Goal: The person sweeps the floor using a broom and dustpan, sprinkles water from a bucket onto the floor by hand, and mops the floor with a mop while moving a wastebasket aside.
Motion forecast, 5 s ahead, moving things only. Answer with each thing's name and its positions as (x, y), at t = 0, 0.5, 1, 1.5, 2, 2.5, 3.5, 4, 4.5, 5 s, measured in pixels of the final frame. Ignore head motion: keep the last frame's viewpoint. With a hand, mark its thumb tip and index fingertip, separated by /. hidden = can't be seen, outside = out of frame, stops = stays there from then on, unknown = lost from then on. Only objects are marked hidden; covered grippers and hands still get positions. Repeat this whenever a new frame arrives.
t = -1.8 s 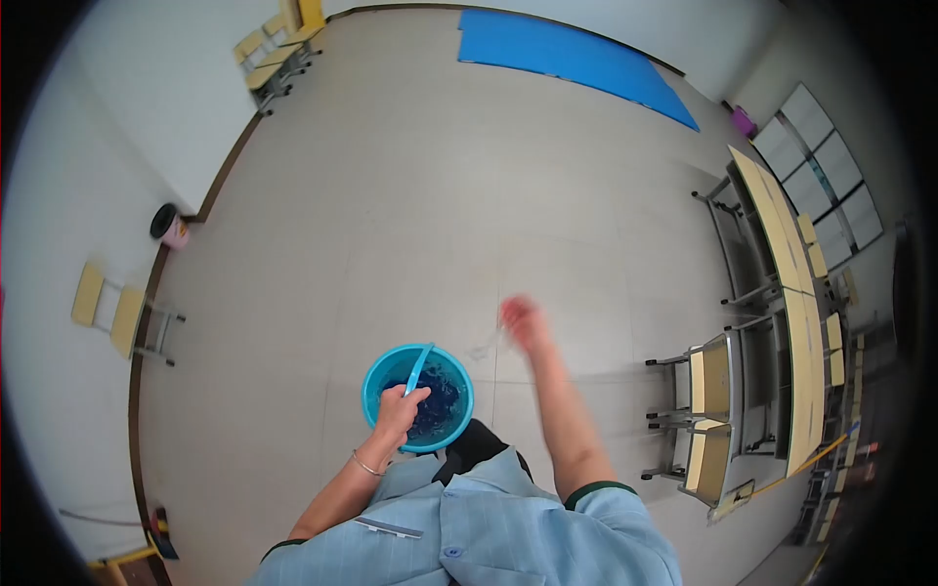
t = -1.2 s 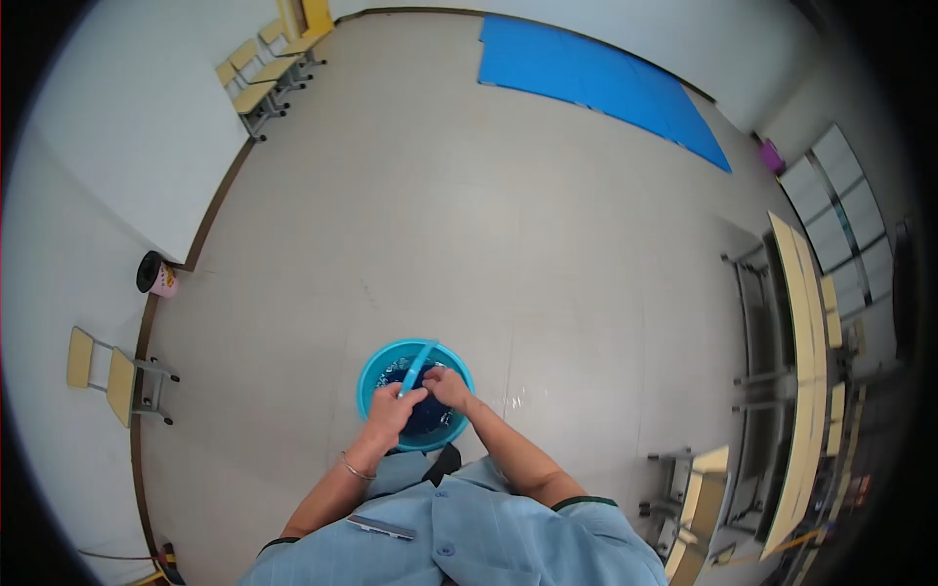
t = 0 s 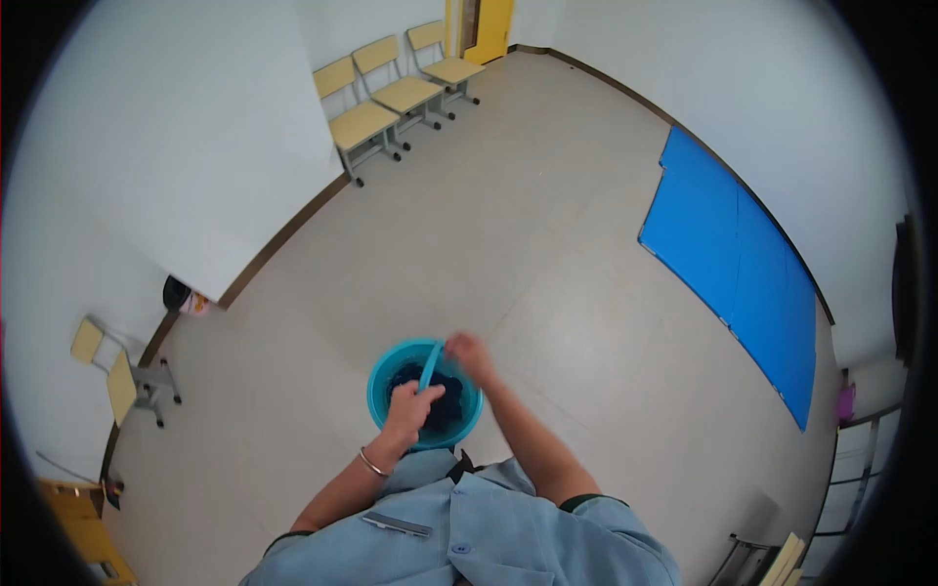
turquoise plastic bucket: (425, 396) (477, 240) (531, 155) (596, 163) (725, 252) (775, 319) (833, 394) (841, 418) (848, 434) (853, 444)
left hand: (439, 391)/(431, 402) (486, 240)/(481, 247) (538, 159)/(534, 162) (621, 175)/(608, 181) (730, 261)/(720, 261) (780, 325)/(771, 325) (834, 400)/(831, 397) (842, 426)/(838, 424) (848, 440)/(846, 440) (854, 452)/(850, 451)
right hand: (457, 341)/(454, 343) (465, 275)/(469, 276) (601, 95)/(598, 96) (593, 209)/(590, 217) (680, 294)/(674, 299) (744, 343)/(744, 342) (805, 405)/(802, 408) (819, 436)/(821, 435) (849, 482)/(848, 481) (839, 456)/(837, 457)

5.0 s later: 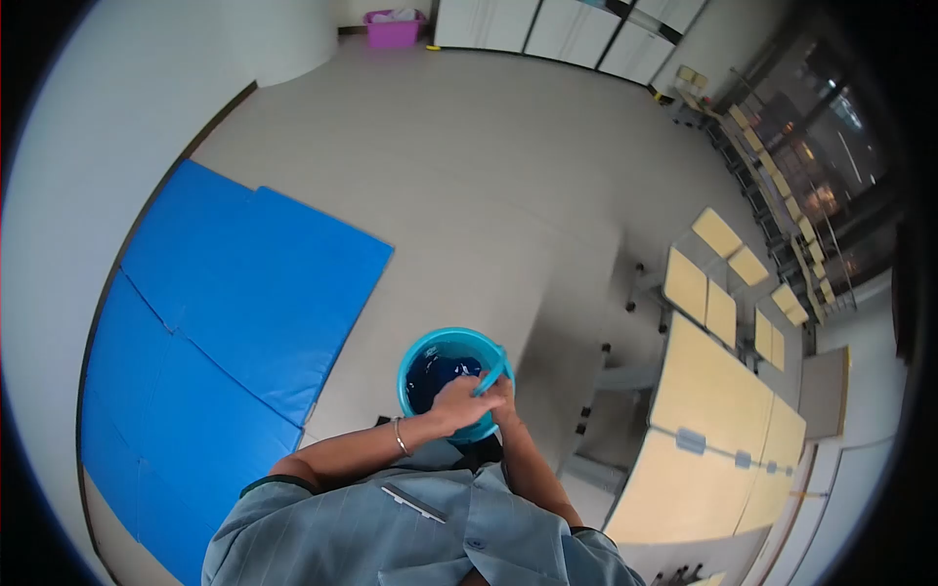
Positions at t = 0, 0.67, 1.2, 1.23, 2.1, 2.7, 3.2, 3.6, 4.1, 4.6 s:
turquoise plastic bucket: (454, 382) (485, 186) (476, 103) (477, 100) (545, 51) (611, 59) (659, 82) (678, 84) (688, 88) (709, 98)
left hand: (500, 399)/(486, 399) (511, 179)/(503, 194) (499, 103)/(491, 113) (500, 101)/(492, 111) (548, 52)/(544, 51) (610, 58)/(606, 55) (658, 82)/(655, 78) (681, 87)/(678, 85) (687, 86)/(686, 84) (709, 98)/(708, 95)
right hand: (483, 377)/(482, 374) (523, 153)/(518, 153) (502, 108)/(500, 111) (497, 112)/(496, 117) (609, 42)/(605, 42) (585, 90)/(584, 92) (716, 124)/(717, 129) (667, 109)/(667, 112) (683, 98)/(682, 97) (724, 116)/(722, 116)

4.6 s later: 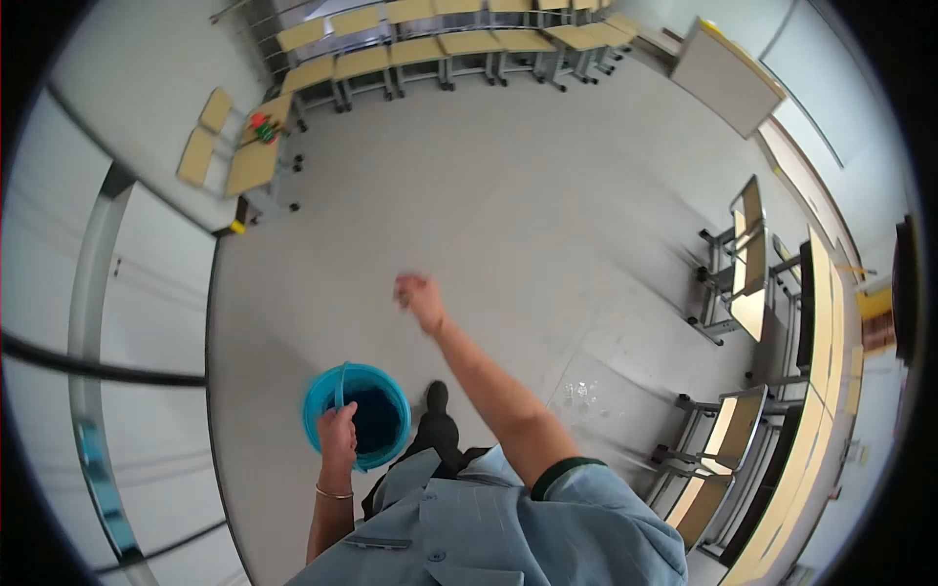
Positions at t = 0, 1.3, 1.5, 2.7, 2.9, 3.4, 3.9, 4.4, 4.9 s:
turquoise plastic bucket: (358, 416) (627, 89) (649, 77) (686, 54) (700, 57) (727, 71) (749, 89) (783, 126) (798, 159)
left hand: (351, 407)/(345, 420) (636, 93)/(631, 93) (656, 81)/(651, 82) (692, 57)/(688, 58) (702, 59)/(700, 59) (727, 71)/(725, 68) (751, 93)/(749, 90) (780, 122)/(779, 119) (797, 158)/(797, 156)
right hand: (401, 286)/(392, 282) (679, 117)/(675, 115) (641, 110)/(640, 114) (702, 67)/(701, 68) (688, 76)/(687, 78) (736, 88)/(736, 88) (757, 116)/(756, 117) (763, 146)/(761, 146) (791, 189)/(792, 187)

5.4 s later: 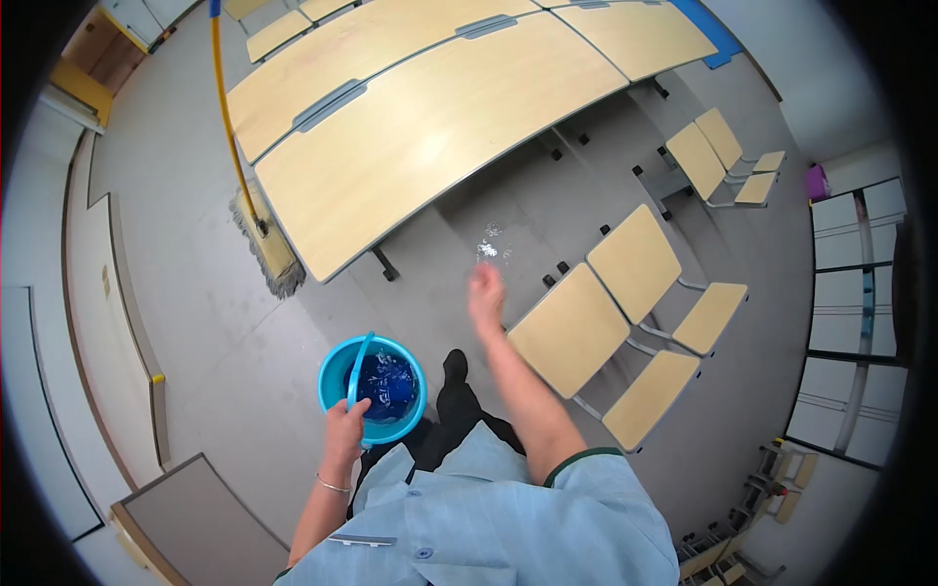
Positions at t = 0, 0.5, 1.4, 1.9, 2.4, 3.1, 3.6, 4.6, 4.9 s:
turquoise plastic bucket: (372, 388) (463, 263) (541, 174) (477, 225) (304, 399) (159, 412) (108, 328) (112, 144) (140, 101)
left hand: (366, 401)/(360, 413) (478, 293)/(460, 302) (555, 195)/(546, 205) (509, 240)/(498, 258) (332, 387)/(337, 403) (159, 415)/(161, 424) (109, 324)/(114, 329) (114, 141)/(115, 145) (140, 103)/(138, 109)
right hand: (474, 279)/(479, 269) (461, 276)/(462, 283) (671, 104)/(667, 109) (527, 206)/(522, 207) (363, 358)/(368, 359) (100, 314)/(105, 310) (152, 327)/(156, 326) (185, 101)/(192, 102) (164, 107)/(168, 111)

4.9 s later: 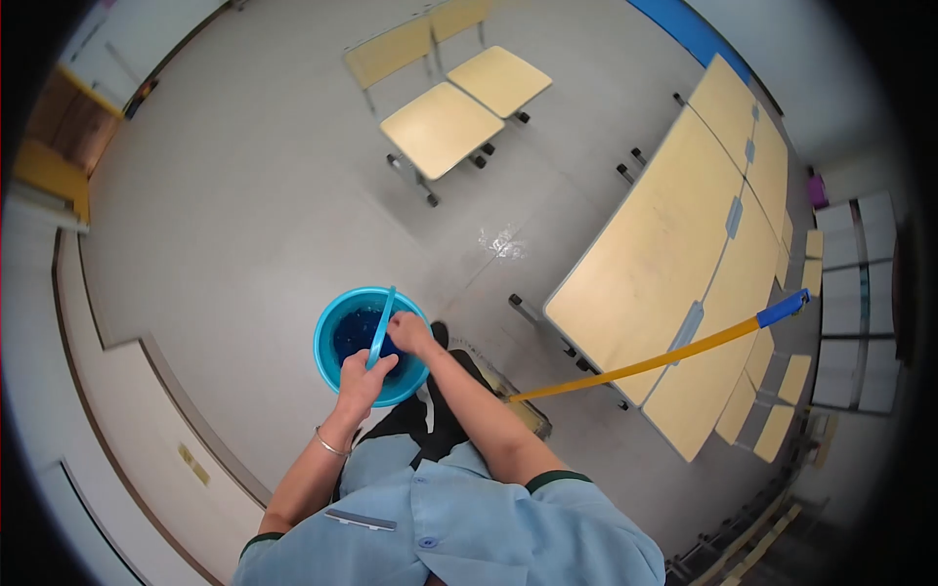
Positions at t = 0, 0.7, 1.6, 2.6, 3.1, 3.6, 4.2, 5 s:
turquoise plastic bucket: (372, 346) (488, 169) (449, 184) (186, 226) (134, 175) (120, 134) (125, 108) (124, 99)
left hand: (391, 359)/(387, 369) (490, 175)/(485, 181) (459, 192)/(449, 206) (187, 209)/(195, 220) (133, 162)/(137, 168) (121, 120)/(126, 128) (98, 135)/(101, 141) (89, 157)/(90, 161)
right hand: (390, 321)/(394, 323) (582, 160)/(580, 160) (480, 161)/(474, 171) (229, 171)/(230, 174) (152, 144)/(157, 150) (118, 122)/(119, 124) (124, 100)/(125, 100) (125, 93)/(125, 93)

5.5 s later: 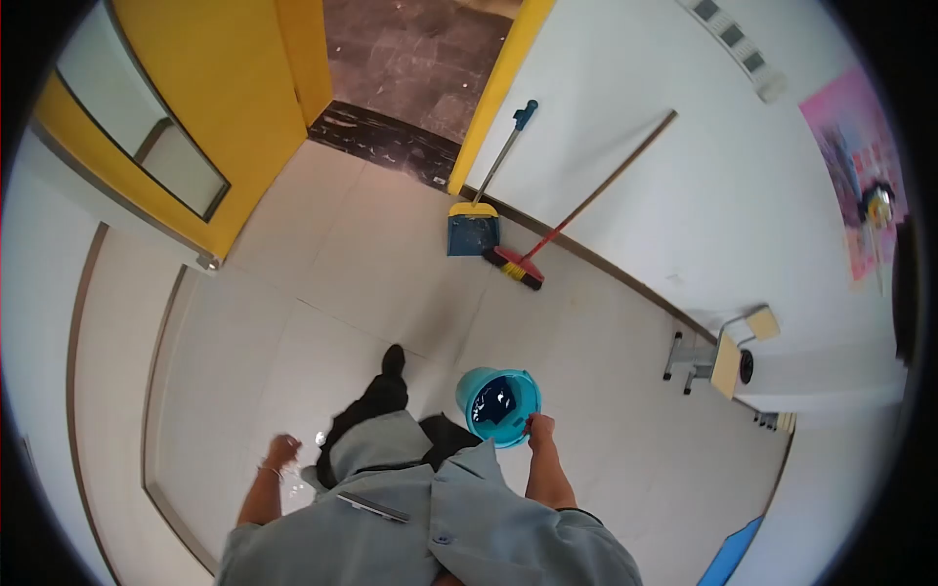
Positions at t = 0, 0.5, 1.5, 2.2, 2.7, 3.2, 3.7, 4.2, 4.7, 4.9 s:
turquoise plastic bucket: (500, 406) (576, 300) (586, 286) hidden hidden hidden hidden hidden hidden hidden
left hand: (298, 440)/(295, 447) (356, 394)/(357, 399) (502, 499)/(500, 501) outside/(499, 585) outside outside outside outside unknown
right hand: (530, 414)/(529, 418) (591, 305)/(591, 306) (562, 331)/(564, 332) (413, 485)/(412, 479) outside outside outside outside unknown

